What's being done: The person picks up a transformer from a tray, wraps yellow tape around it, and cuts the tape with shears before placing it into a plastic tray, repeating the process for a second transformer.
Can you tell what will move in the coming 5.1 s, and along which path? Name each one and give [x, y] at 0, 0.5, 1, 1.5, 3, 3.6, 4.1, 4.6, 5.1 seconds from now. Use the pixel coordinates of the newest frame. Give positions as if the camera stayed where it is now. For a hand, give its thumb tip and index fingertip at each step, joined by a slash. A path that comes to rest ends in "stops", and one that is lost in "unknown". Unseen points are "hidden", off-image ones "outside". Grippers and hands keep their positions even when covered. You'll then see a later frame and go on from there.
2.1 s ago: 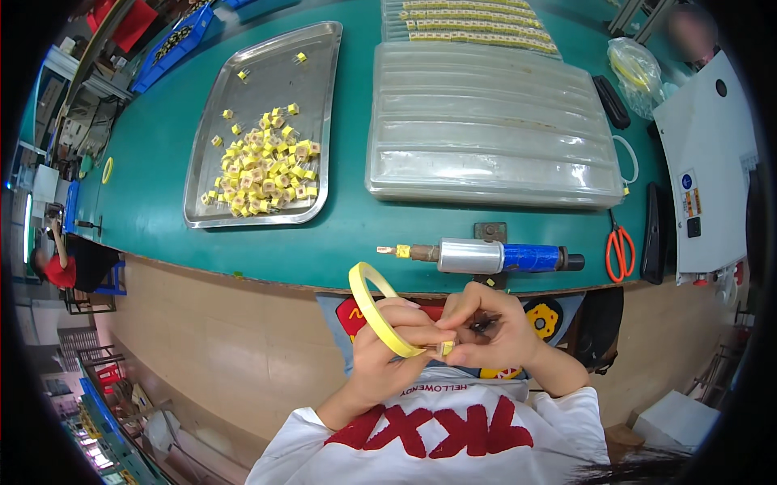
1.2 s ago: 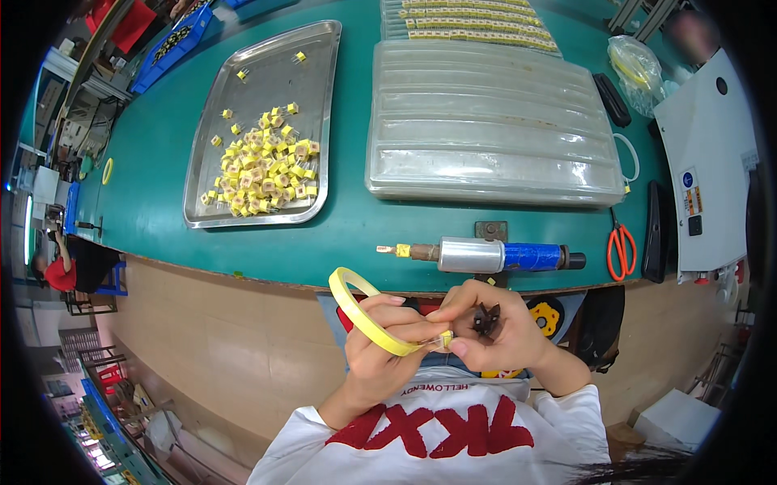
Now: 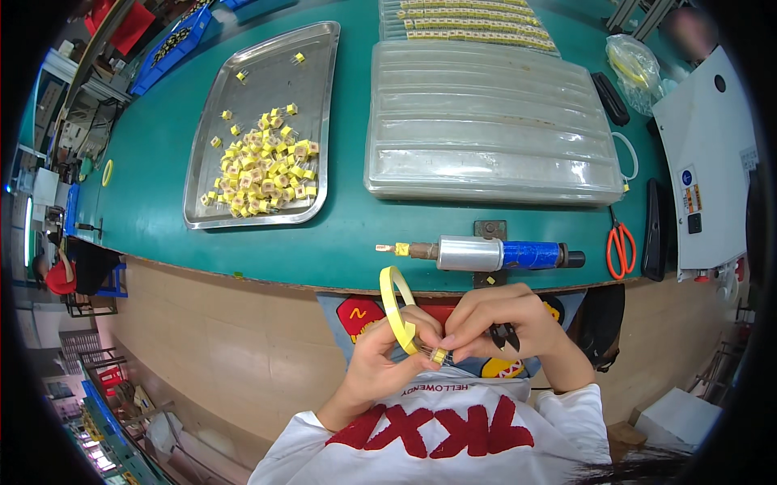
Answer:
yellow tape roll: [397, 308] [382, 305] [380, 309] [376, 306] [383, 304] [380, 302] [321, 265] [313, 230] [355, 256]
small black shears: [504, 335] [487, 321] [478, 315] [476, 316] [475, 321] [472, 313] [474, 312] [506, 309] [486, 325]
small yellow transformer: [439, 355] [442, 345] [444, 342] [440, 340] [444, 339] [435, 344] [380, 288] [377, 248] [387, 250]
left hand: [441, 360]/[433, 340] [444, 346]/[436, 332] [445, 341]/[438, 331] [441, 339]/[433, 326] [444, 338]/[434, 326] [439, 344]/[428, 330] [400, 292]/[379, 277] [395, 253]/[371, 234] [404, 294]/[396, 265]
right hand: [455, 358]/[447, 341] [451, 348]/[443, 313] [452, 342]/[435, 296] [448, 341]/[435, 296] [449, 355]/[432, 311] [451, 357]/[434, 305] [460, 336]/[435, 292] [481, 331]/[473, 300] [448, 331]/[436, 314]

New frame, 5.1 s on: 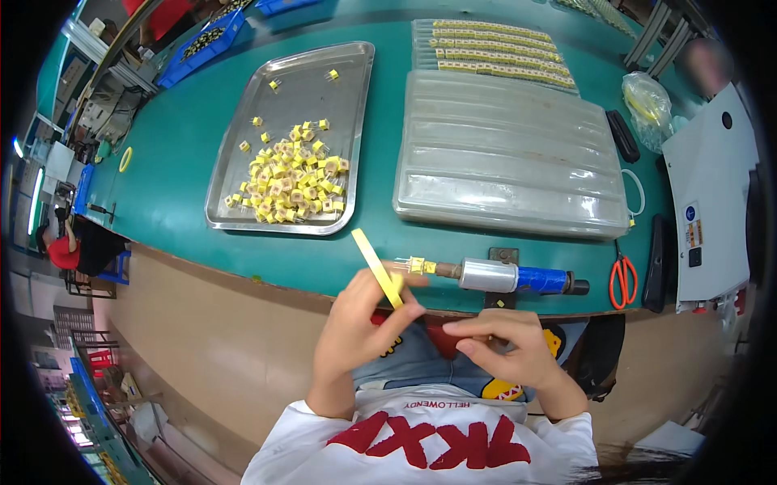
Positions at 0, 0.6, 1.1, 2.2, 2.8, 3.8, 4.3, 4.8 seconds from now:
yellow tape roll: [378, 269] [407, 300] [421, 296] [426, 272] [424, 269] [420, 288] [419, 266] [419, 266]
small black shears: [495, 343] [445, 364] [474, 233] [470, 214] [458, 241] [646, 322] [639, 350] [651, 344]
black crank handle of the winder: [580, 287] [580, 287] hidden hidden hidden [597, 285] [582, 306] [587, 301]
left hand: [421, 309]/[415, 281] [435, 340]/[435, 313] [423, 287]/[450, 323] [433, 296]/[457, 306] [434, 293]/[454, 306] [415, 319]/[425, 332] [416, 290]/[426, 310] [415, 294]/[427, 313]
right hand: [460, 347]/[450, 329] [433, 339]/[423, 325] [438, 254]/[450, 246] [434, 245]/[444, 249] [433, 278]/[447, 269] [648, 270]/[664, 253] [624, 284]/[644, 301] [624, 273]/[639, 297]

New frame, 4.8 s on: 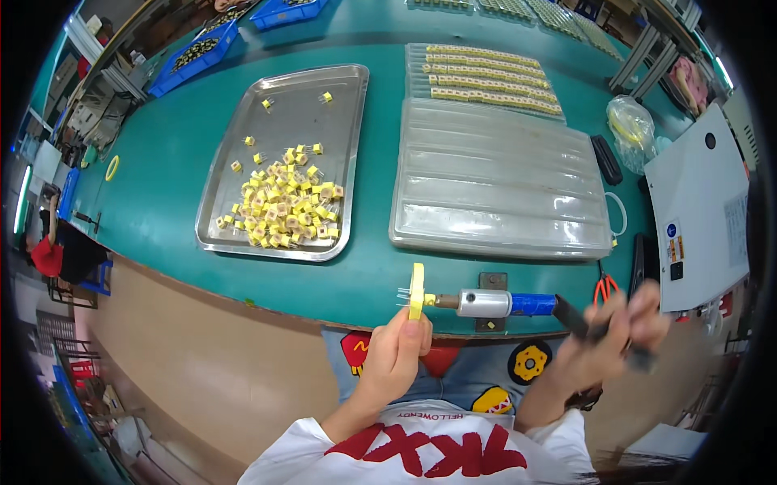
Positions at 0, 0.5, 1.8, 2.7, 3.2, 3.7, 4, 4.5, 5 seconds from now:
yellow tape roll: [416, 292] [423, 280] [415, 282] [146, 302] [225, 183] [216, 146] [226, 185] [262, 214] [262, 215]
small black shears: [636, 355] [590, 350] hidden [604, 301] [591, 283] [587, 272] [585, 272] stops
black crank handle of the winder: [575, 321] [553, 325] hidden [561, 312] stops
left hand: [414, 319]/[424, 337] [416, 307]/[427, 324] [415, 312]/[435, 321] [180, 310]/[166, 297] [281, 184]/[259, 170] [259, 137]/[232, 124] [286, 181]/[223, 157] [312, 221]/[266, 196] [313, 222]/[271, 197]
right hand: [609, 294]/[623, 315] [570, 320]/[581, 323] [466, 318]/[465, 307] [597, 292]/[608, 283] [584, 273]/[592, 266] [583, 267]/[591, 260] [578, 266]/[589, 259] [575, 266]/[585, 259] [574, 270]/[584, 262]

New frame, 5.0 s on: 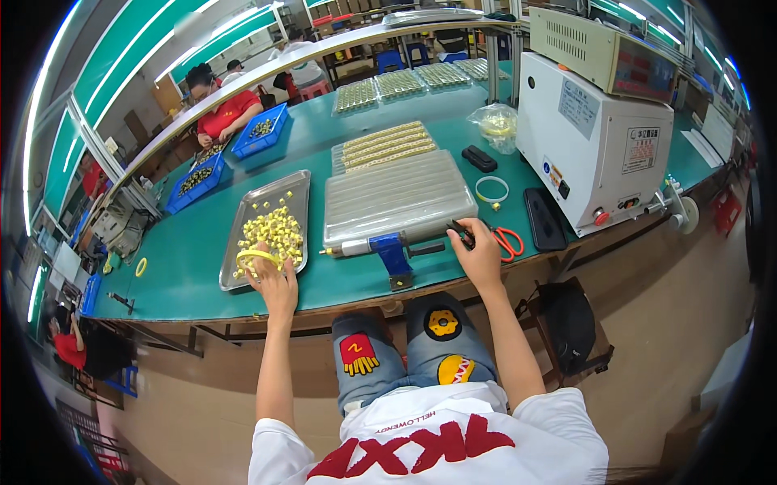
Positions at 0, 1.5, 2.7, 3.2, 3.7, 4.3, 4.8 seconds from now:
yellow tape roll: [257, 261] [257, 263] [268, 259] [265, 263] [270, 270] [220, 252] [302, 165]
small black shears: [463, 234] [462, 237] [472, 236] [473, 237] [474, 238] [480, 247] [463, 177]
left hand: [288, 263]/[261, 249] [287, 262]/[258, 247] [298, 260]/[272, 243] [298, 262]/[271, 245] [296, 263]/[261, 251] [238, 231]/[214, 218] [317, 154]/[316, 152]
right hand: [453, 233]/[462, 225] [453, 235]/[461, 226] [464, 230]/[471, 224] [465, 233]/[472, 226] [467, 236]/[473, 227] [465, 244]/[470, 234] [462, 120]/[455, 128]

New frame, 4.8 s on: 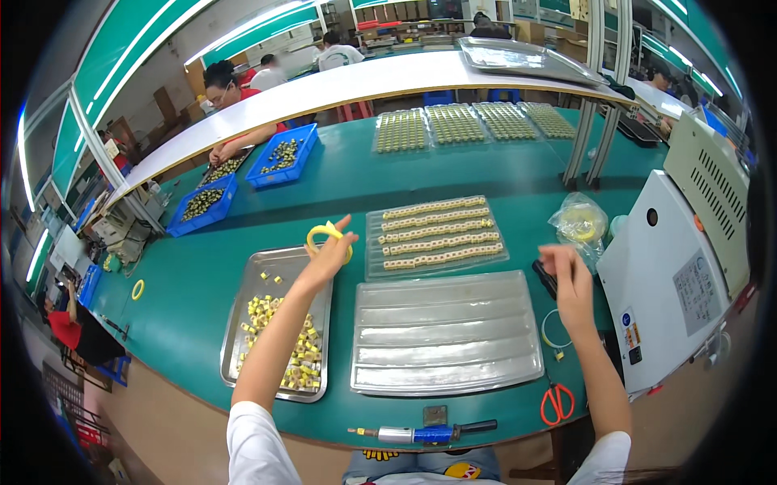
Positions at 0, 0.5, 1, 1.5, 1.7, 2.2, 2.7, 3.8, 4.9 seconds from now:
yellow tape roll: [328, 242] [328, 223] [336, 238] [342, 234] [342, 238] [337, 246] [340, 251] [340, 244] [322, 306]
small black shears: [531, 302] [521, 223] [517, 232] [514, 234] [516, 234] [520, 228] [519, 229] [523, 226] [562, 274]
clear plastic tray with rows of transformers: [436, 235] [436, 235] [436, 235] [439, 234] [439, 234] [441, 234] [440, 235] [433, 228] [441, 292]
left hand: [349, 234]/[348, 222] [352, 212]/[358, 216] [365, 244]/[347, 218] [370, 243]/[354, 214] [371, 244]/[353, 219] [364, 240]/[352, 228] [363, 242]/[355, 233] [368, 242]/[368, 236] [349, 303]/[351, 296]
right hand: [561, 253]/[545, 254] [514, 216]/[508, 220] [509, 225]/[503, 226] [506, 226]/[500, 229] [506, 226]/[499, 229] [510, 221]/[500, 225] [509, 223]/[499, 226] [513, 230]/[508, 214] [542, 282]/[538, 257]

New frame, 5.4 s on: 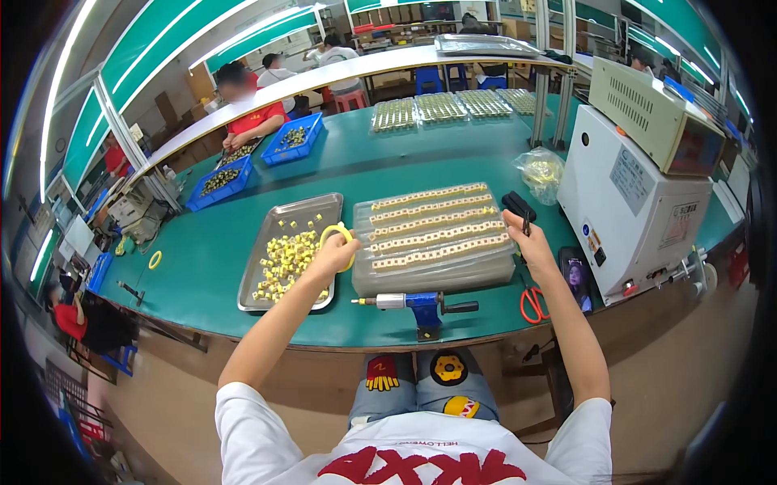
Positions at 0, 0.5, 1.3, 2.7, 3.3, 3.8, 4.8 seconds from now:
yellow tape roll: [336, 246] [333, 248] [336, 254] [273, 388] [367, 374] [422, 369] [456, 345]
small black shears: [527, 224] [515, 239] [523, 255] [530, 278] [521, 275] [526, 272] [520, 281]
left hand: [361, 242]/[357, 234] [352, 251]/[349, 239] [354, 265]/[351, 246] [308, 423]/[305, 407] [404, 399]/[410, 394] [422, 408]/[446, 413] [398, 373]/[458, 391]
right hand: [510, 228]/[507, 214] [502, 239]/[498, 225] [511, 247]/[504, 234] [528, 259]/[521, 241] [520, 258]/[515, 240] [520, 255]/[520, 241] [516, 268]/[508, 262]

